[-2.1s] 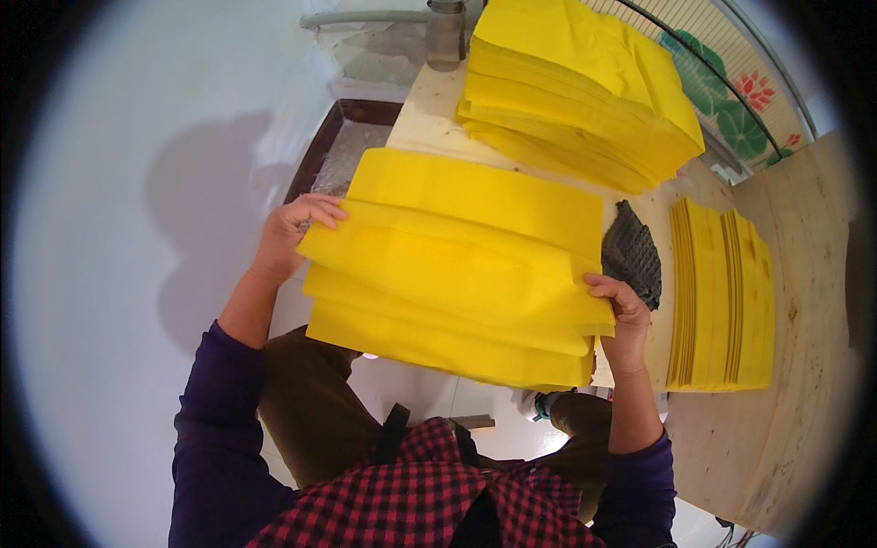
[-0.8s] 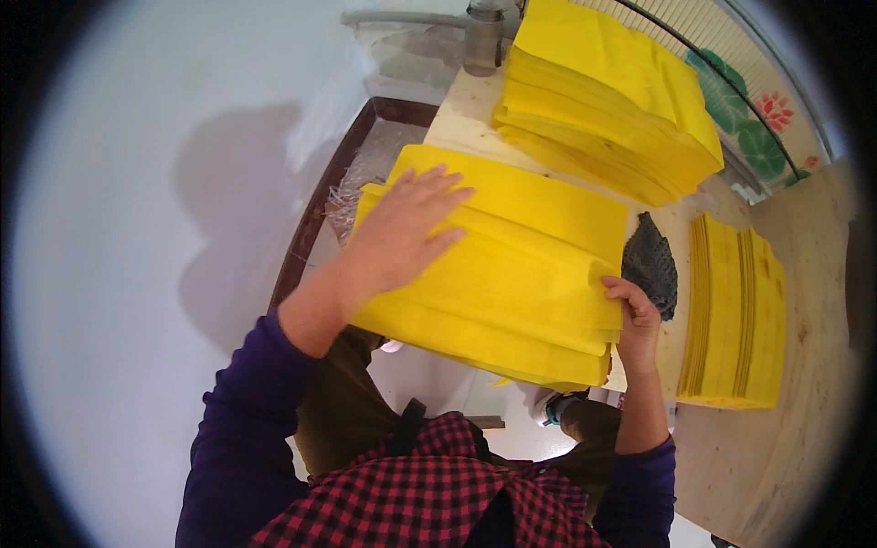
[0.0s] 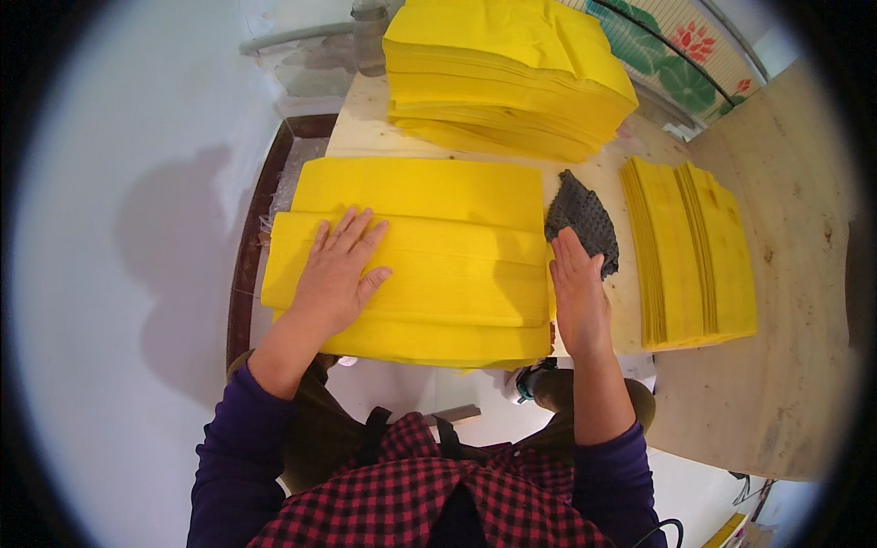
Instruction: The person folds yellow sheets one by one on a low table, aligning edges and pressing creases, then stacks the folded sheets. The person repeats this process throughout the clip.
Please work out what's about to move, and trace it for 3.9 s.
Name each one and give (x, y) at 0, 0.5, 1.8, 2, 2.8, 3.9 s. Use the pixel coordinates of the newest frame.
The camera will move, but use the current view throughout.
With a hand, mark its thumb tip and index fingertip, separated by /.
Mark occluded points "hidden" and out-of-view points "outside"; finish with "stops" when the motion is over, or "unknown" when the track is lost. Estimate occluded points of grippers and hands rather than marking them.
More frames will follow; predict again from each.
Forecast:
right hand: (598, 255)/(566, 233) (587, 249)/(563, 238) (560, 257)/(557, 240) (557, 258)/(559, 241) (551, 264)/(558, 241) unknown

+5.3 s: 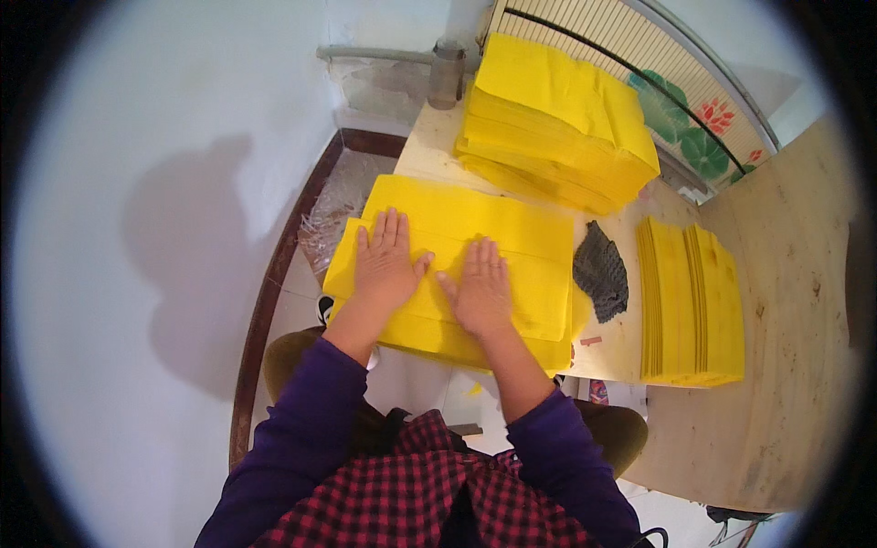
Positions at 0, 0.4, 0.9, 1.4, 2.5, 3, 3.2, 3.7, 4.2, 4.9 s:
folded bundle of yellow sheets: (445, 274) (451, 278) (447, 279) (447, 278) (510, 163) (582, 204) (608, 178) (611, 165) (587, 172) (565, 232)
left hand: (427, 255)/(399, 214) (392, 242)/(359, 214) (464, 252)/(447, 215) (335, 245)/(313, 221) (471, 190)/(448, 130) (551, 221)/(549, 195) (572, 209)/(568, 175) (569, 203)/(564, 175) (562, 172)/(557, 152) (517, 153)/(509, 138)
right hand: (438, 274)/(478, 242) (508, 283)/(548, 258) (475, 273)/(503, 244) (516, 271)/(526, 247) (544, 190)/(547, 159) (563, 236)/(560, 215) (590, 224)/(585, 204) (577, 227)/(574, 211) (581, 204)/(576, 187) (587, 288)/(568, 276)

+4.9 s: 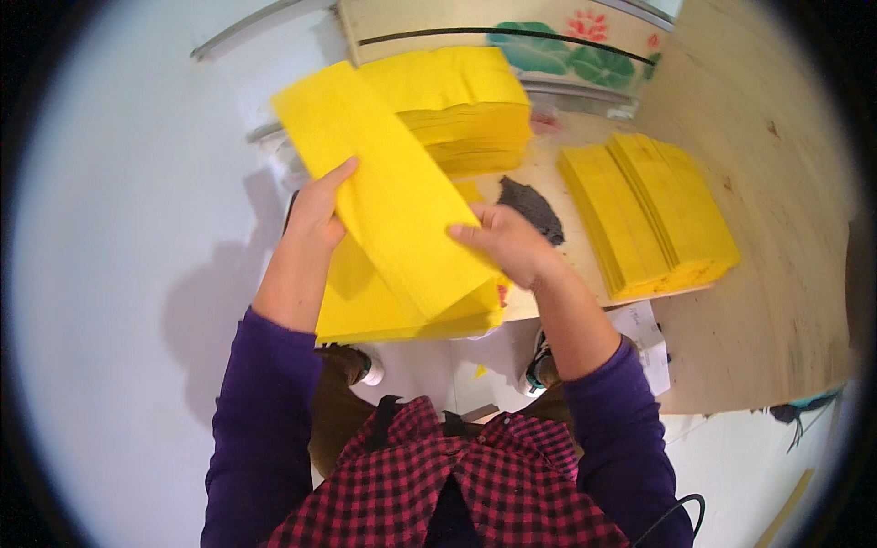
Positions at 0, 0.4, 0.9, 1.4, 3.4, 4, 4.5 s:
folded bundle of yellow sheets: (397, 195) (529, 199) (613, 219) (616, 222) (616, 208) stops
left hand: (359, 158)/(361, 149) (508, 166)/(501, 154) (595, 190)/(591, 187) (599, 191)/(594, 189) unknown
right hand: (449, 228)/(441, 227) (592, 282)/(583, 275) (648, 280)/(645, 276) (651, 287)/(649, 285) (642, 300)/(637, 298) (612, 308)/(607, 309) (511, 276)/(507, 274)

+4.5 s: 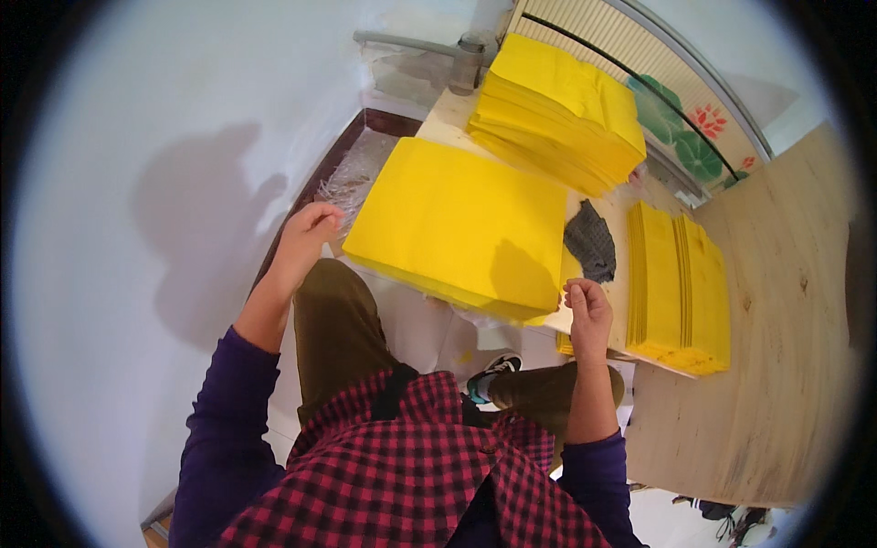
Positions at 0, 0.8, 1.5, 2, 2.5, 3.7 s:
left hand: (331, 220)/(339, 217) (411, 164)/(414, 161) (400, 175)/(408, 169) (411, 184)/(417, 180) (412, 182)/(418, 180) (398, 192)/(405, 187)
right hand: (573, 287)/(568, 284) (548, 223)/(550, 218) (541, 232)/(545, 224) (544, 227)/(548, 219) (544, 228)/(549, 217) (545, 248)/(550, 237)

